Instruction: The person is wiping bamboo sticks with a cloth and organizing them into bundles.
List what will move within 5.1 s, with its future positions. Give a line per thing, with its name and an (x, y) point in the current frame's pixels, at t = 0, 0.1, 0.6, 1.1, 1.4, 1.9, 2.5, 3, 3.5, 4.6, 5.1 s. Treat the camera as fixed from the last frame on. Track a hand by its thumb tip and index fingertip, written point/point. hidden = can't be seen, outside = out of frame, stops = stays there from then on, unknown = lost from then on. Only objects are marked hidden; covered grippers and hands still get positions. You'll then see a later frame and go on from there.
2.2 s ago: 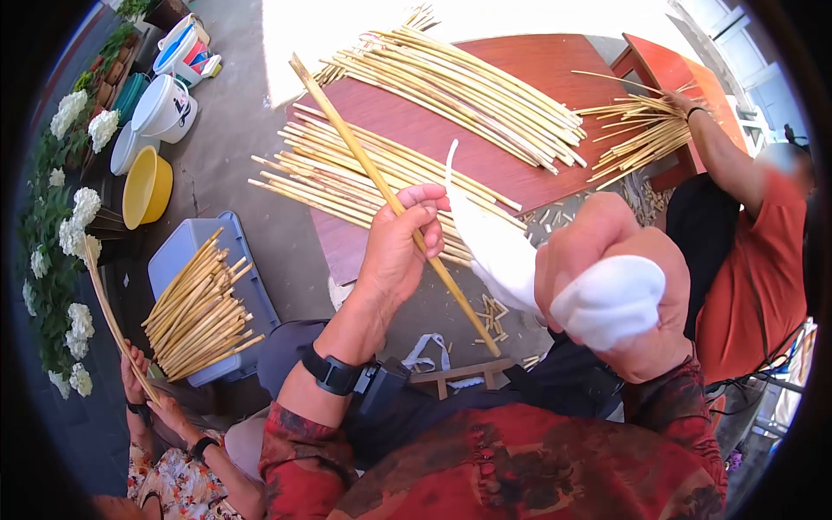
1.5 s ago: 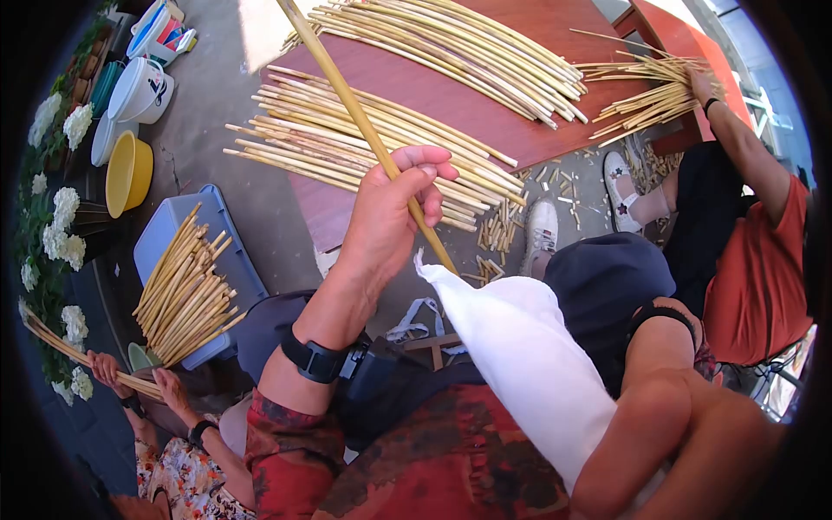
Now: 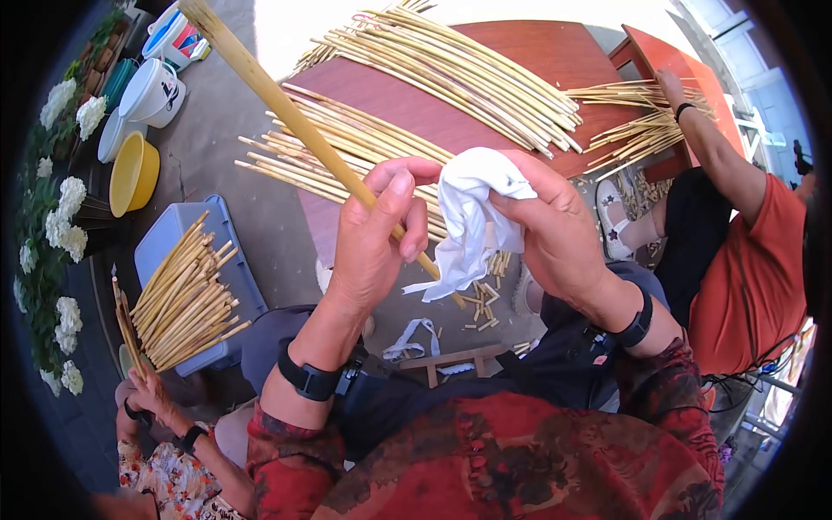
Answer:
long yellow bamboo stick: (346, 177) (345, 174) (331, 175) (323, 173) (331, 174) (403, 198) (416, 186) (413, 180) (421, 181) (400, 168) (403, 184)
white cloth: (471, 214) (469, 221) (469, 200) (449, 205) (450, 201) (488, 212) (536, 300) (540, 296) (546, 305) (476, 258) (427, 358)
left hand: (406, 179)/(432, 173) (419, 189)/(441, 177) (397, 188)/(414, 177) (386, 178)/(401, 171) (387, 178)/(403, 173) (447, 193)/(467, 189) (458, 200)/(473, 195) (454, 199)/(469, 195) (460, 200)/(473, 199) (436, 182)/(452, 188) (446, 186)/(461, 192)
right hand: (494, 199)/(465, 165) (499, 194)/(470, 166) (521, 179)/(486, 170) (500, 180)/(469, 190) (496, 188)/(477, 184) (517, 210)/(481, 186) (693, 420)/(641, 433) (754, 398)/(692, 424) (765, 392)/(707, 421) (490, 237)/(443, 215) (473, 348)/(428, 322)

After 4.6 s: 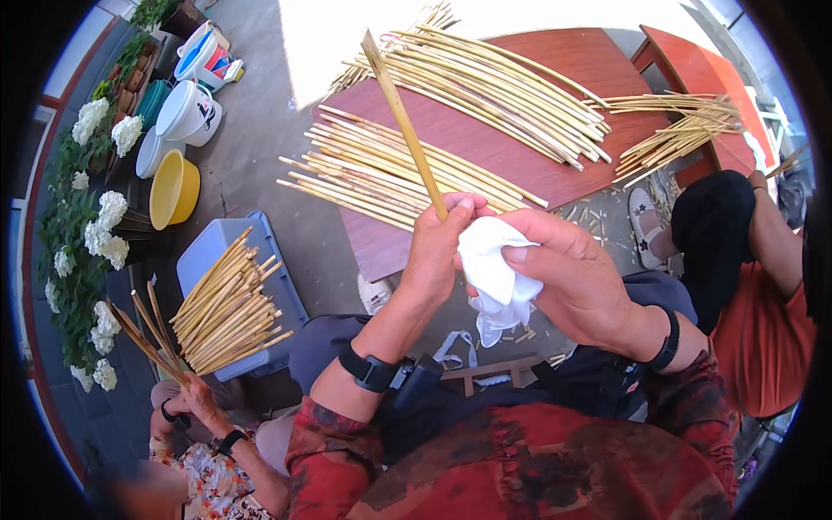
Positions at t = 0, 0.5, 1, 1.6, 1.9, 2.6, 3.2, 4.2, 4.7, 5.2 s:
long yellow bamboo stick: (432, 190) (435, 205) (439, 209) (444, 214) (449, 214) hidden hidden (414, 197) (430, 194) (437, 187)
white cloth: (498, 273) (449, 360) (490, 355) (530, 349) (530, 354) (536, 352) (540, 348) (523, 239) stops
right hand: (510, 254)/(469, 235) (492, 352)/(450, 329) unknown

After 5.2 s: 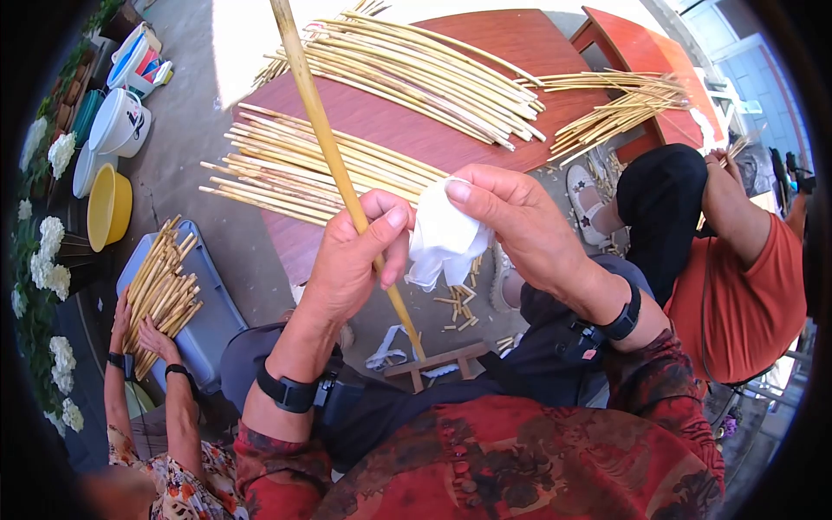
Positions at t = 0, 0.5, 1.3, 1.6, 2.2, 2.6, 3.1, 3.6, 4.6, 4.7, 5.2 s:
long yellow bamboo stick: (342, 179) (341, 191) (386, 208) (379, 219) (363, 212) (364, 216) (361, 217) (358, 211) (321, 196) (318, 192) (313, 183)
white cloth: (445, 234) (435, 220) (416, 354) (316, 409) (351, 414) (364, 421) (375, 420) (368, 415) (391, 282) (399, 272) (411, 271)
left hand: (400, 208)/(416, 220) (387, 199)/(403, 198) (434, 228)/(462, 224) (418, 218)/(447, 215) (413, 213)/(438, 210) (405, 210)/(432, 210) (399, 207)/(427, 208) (399, 204)/(425, 205) (351, 182)/(373, 184) (350, 180)/(370, 182) (341, 176)/(364, 176)
right hand: (460, 181)/(439, 210) (443, 204)/(424, 211) outside outside outside outside outside outside (432, 273)/(381, 248) (441, 251)/(393, 227) (450, 222)/(405, 204)

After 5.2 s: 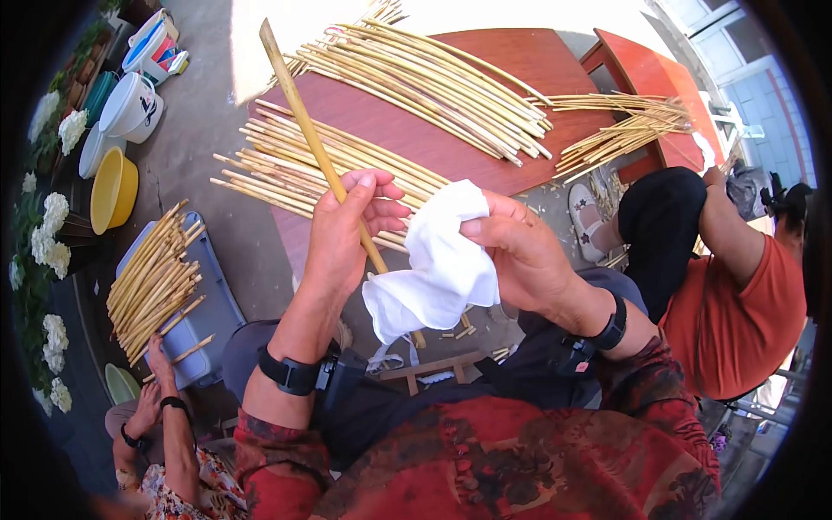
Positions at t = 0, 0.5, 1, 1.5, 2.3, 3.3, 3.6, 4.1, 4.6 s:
long yellow bamboo stick: (335, 185) (388, 184) (334, 176) (298, 160) (313, 135) (313, 141) (312, 143) (299, 148) (267, 154)
white cloth: (435, 266) (474, 184) (407, 193) (472, 61) (488, 54) (496, 67) stops
pile of long bamboo sticks: (429, 88) (429, 88) (429, 88) (429, 88) (429, 88) (407, 105) (405, 107) (401, 109) (408, 107)
left hand: (363, 179)/(383, 182) (418, 204)/(437, 211) (361, 161)/(380, 159) (334, 151)/(352, 150) (349, 135)/(365, 140) unknown
right hand: (469, 226)/(428, 209) (482, 134)/(460, 128) (411, 210)/(400, 205) (485, 65)/(480, 61) (499, 63)/(502, 56) (430, 91)/(431, 77) (439, 88)/(442, 74) (434, 95)/(434, 87) (420, 159)/(422, 157)

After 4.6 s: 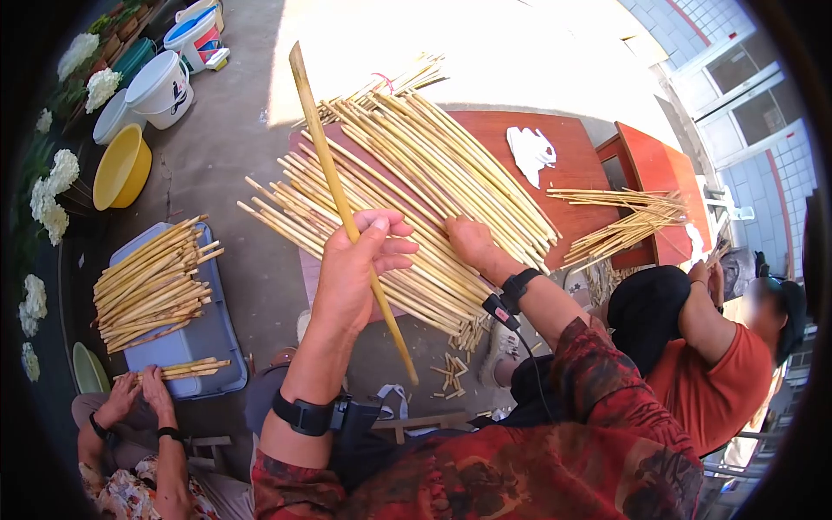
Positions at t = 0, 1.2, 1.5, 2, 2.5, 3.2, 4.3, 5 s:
long yellow bamboo stick: (347, 218) (366, 251) (347, 254) (392, 282) (423, 259) (429, 226) (390, 253) (372, 250)
left hand: (381, 219)/(399, 218) (362, 211)/(392, 212) (311, 199)/(339, 199) (271, 185)/(305, 168) (407, 226)/(422, 229) (481, 285)/(482, 270) (435, 271)/(440, 273) (349, 218)/(363, 216)
right hand: (453, 233)/(454, 230) (447, 334)/(434, 324) (457, 327)/(453, 314) (497, 341)/(478, 356) (488, 321)/(464, 334) (494, 305)/(484, 324) (473, 322)/(476, 311) (480, 320)/(475, 316)

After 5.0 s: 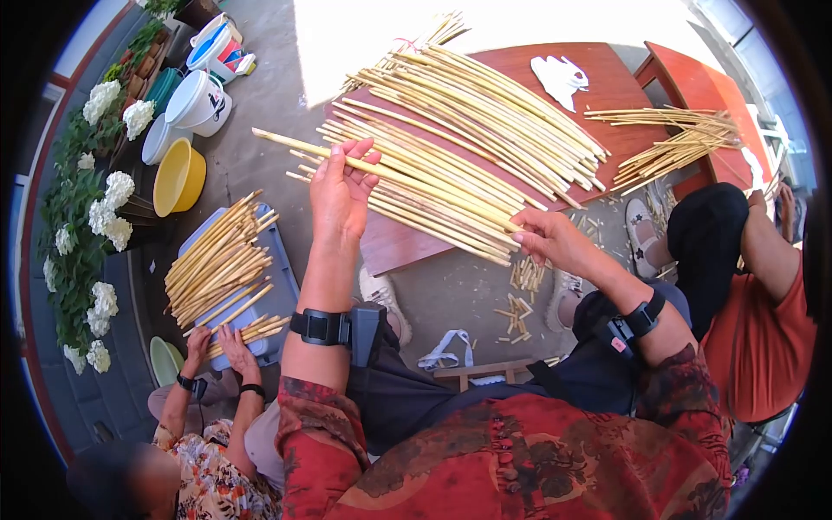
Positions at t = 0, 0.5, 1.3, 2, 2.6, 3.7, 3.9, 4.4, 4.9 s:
long yellow bamboo stick: (390, 175) (389, 174) (405, 200) (398, 169) (421, 174) hidden hidden hidden hidden
long pale bamboo stick: hidden hidden hidden hidden (451, 138) (436, 132) (433, 132) (348, 126) (358, 194)
left hand: (363, 151)/(378, 149) (405, 166)/(417, 164) (317, 150)/(347, 146) (352, 151)/(366, 146) (296, 146)/(310, 137) (317, 143)/(328, 132) (327, 138)/(337, 129) (412, 140)/(421, 139) (232, 165)/(251, 150)
right hand: (511, 235)/(508, 233) (503, 220)/(496, 219) (487, 256)/(484, 261) (511, 232)/(512, 237) (507, 220)/(506, 212) (499, 172)/(498, 170) (498, 170)/(498, 167) (454, 190)/(464, 194) (511, 232)/(511, 232)

